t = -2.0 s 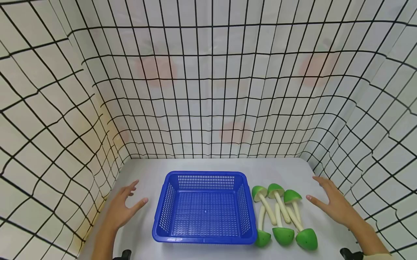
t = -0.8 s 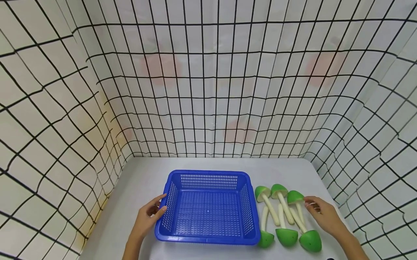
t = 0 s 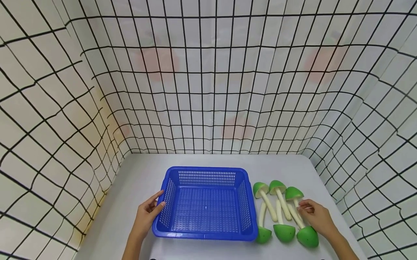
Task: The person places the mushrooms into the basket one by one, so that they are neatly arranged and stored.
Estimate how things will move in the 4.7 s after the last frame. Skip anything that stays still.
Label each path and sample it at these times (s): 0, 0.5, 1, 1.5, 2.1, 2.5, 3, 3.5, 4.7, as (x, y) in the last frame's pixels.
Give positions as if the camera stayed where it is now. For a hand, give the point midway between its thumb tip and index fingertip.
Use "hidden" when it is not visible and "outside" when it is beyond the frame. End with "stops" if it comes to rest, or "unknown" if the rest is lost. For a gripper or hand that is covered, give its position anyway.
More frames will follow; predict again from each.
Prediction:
green-capped toy mushroom: (296, 201) (299, 202) (300, 200) (303, 198) (300, 194) (298, 190) (291, 187) (284, 187) (263, 185)
right hand: (299, 205) (302, 207) (304, 206) (306, 201) (302, 196) (300, 192) (293, 190) (287, 188) (265, 187)

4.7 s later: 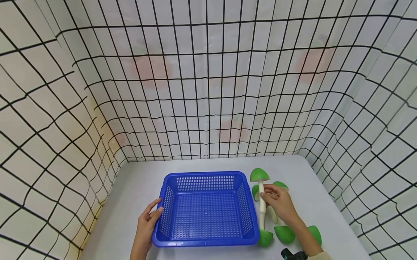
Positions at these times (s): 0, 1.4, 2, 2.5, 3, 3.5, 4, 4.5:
green-capped toy mushroom: (261, 187) (238, 188) (228, 189) (222, 190) (216, 192) (209, 194) (203, 197) (196, 199)
right hand: (264, 189) (240, 191) (230, 192) (225, 193) (219, 195) (212, 196) (205, 200) (199, 202)

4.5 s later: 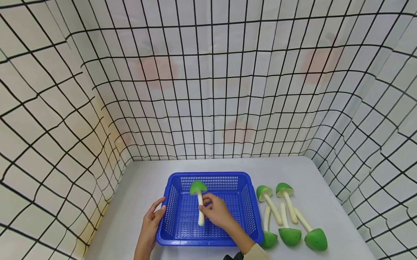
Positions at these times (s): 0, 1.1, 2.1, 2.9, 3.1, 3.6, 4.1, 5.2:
green-capped toy mushroom: (200, 199) (188, 201) (186, 205) stops
right hand: (202, 202) (189, 205) (188, 209) (187, 211) (187, 212) (188, 210) (192, 207) (220, 202)

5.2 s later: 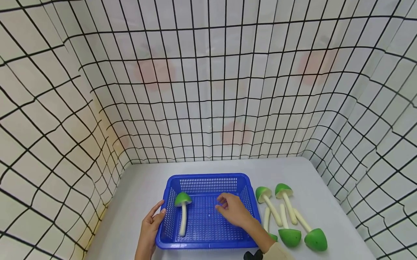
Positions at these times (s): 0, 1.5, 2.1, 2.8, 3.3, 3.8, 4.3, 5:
right hand: (219, 203) (253, 195) (265, 192) (279, 192) (286, 194) (293, 196) (299, 202) (300, 208)

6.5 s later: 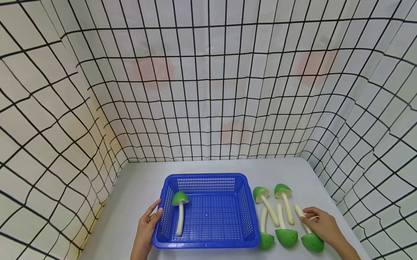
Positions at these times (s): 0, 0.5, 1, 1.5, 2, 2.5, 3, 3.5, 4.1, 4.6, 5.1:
green-capped toy mushroom: (308, 230) (309, 227) (305, 221) (297, 216) (288, 212) (281, 209) (271, 207) (259, 205) (248, 203) (238, 203) (232, 204)
right hand: (304, 214) (304, 210) (300, 204) (294, 199) (287, 194) (280, 191) (271, 189) (260, 187) (249, 187) (239, 188) (233, 189)

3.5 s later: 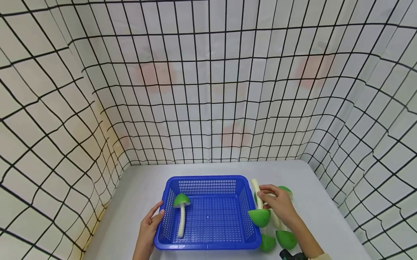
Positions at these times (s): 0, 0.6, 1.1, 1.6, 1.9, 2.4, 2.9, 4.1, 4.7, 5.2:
green-capped toy mushroom: (259, 205) (249, 204) (239, 204) (232, 205) (228, 206) (223, 207) (217, 208) (202, 215) (196, 219) (196, 221)
right hand: (261, 189) (250, 189) (240, 190) (234, 191) (230, 191) (225, 193) (219, 194) (204, 201) (198, 205) (198, 206)

